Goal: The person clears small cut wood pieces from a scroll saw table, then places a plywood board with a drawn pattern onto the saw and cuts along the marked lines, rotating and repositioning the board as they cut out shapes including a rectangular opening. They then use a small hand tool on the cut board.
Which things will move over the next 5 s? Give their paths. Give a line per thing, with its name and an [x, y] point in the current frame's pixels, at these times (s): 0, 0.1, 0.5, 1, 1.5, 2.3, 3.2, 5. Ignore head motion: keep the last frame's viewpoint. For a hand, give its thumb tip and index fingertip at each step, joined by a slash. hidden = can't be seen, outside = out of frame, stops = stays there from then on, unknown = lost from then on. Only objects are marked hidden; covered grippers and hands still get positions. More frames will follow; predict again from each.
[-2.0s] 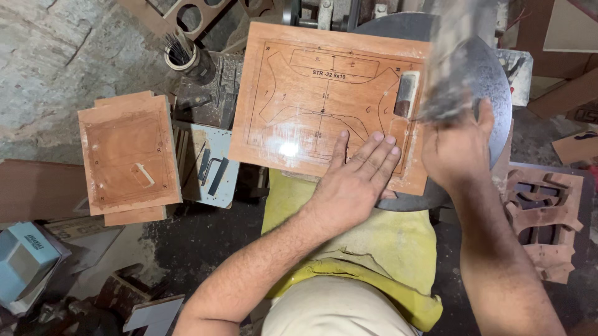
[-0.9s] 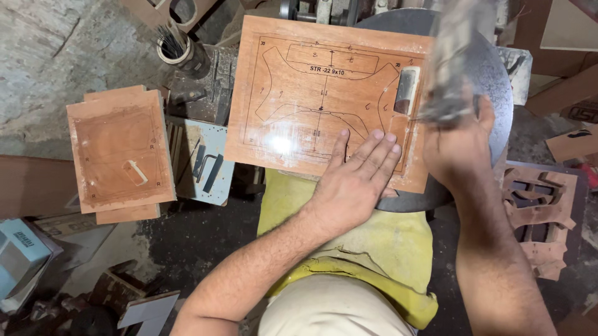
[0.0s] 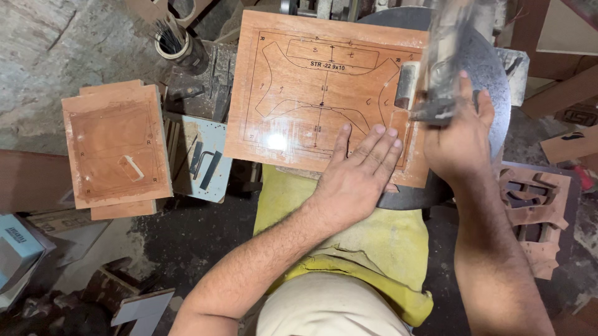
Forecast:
plywood board with drawn pattern: [331, 99] [331, 98] [331, 94] [333, 94] [331, 94] [334, 89] [327, 74] [334, 92]
left hand: [393, 189]/[395, 142] [394, 188]/[396, 141] [393, 184]/[395, 137] [392, 179]/[394, 134] [390, 179]/[391, 133] [391, 173]/[394, 127] [202, 112]/[234, 102] [140, 174]/[117, 178]
right hand: [431, 116]/[421, 104] [435, 113]/[436, 85] [429, 113]/[426, 88] [436, 111]/[440, 88] [464, 116]/[462, 106] [398, 168]/[409, 145] [391, 167]/[405, 133] [433, 165]/[445, 156]

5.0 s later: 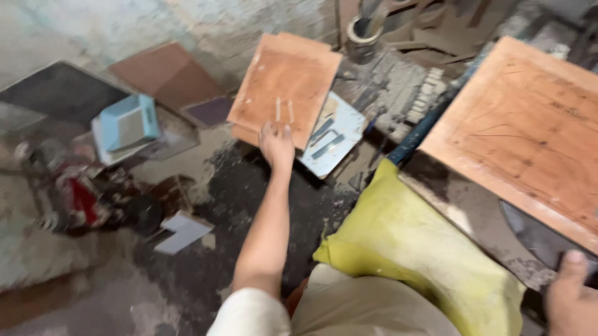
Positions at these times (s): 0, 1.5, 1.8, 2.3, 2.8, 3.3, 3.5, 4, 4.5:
left hand: [290, 123]/[272, 117] [459, 258]/[454, 261] [468, 270]/[463, 268] [580, 207]/[576, 196] outside outside outside outside outside
right hand: [576, 264]/[591, 263] outside outside outside outside outside outside outside outside

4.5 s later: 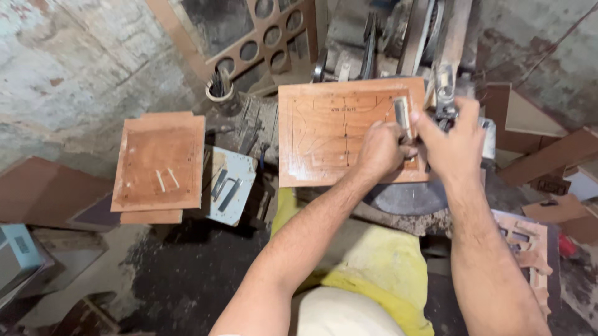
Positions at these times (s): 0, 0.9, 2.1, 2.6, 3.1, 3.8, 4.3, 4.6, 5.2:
plywood board with drawn pattern: [353, 133] [355, 127] [372, 183] [372, 180] stops
small dark metal hand tool: hidden hidden hidden hidden hidden hidden [446, 142] [435, 145] [433, 146]
left hand: [417, 154]/[409, 145] [310, 161]/[314, 158] [315, 119]/[329, 122] [315, 116]/[328, 120] [318, 116]/[330, 120] [325, 122]/[300, 112] [414, 144]/[410, 118] [419, 145]/[419, 113] [409, 138]/[418, 128]
right hand: [417, 115]/[453, 105] [436, 152]/[438, 148] [425, 148]/[402, 147] [422, 148]/[401, 146] [423, 147]/[404, 139] [466, 106]/[466, 102] [440, 132]/[459, 127] [430, 154]/[429, 144] [430, 157]/[427, 142]

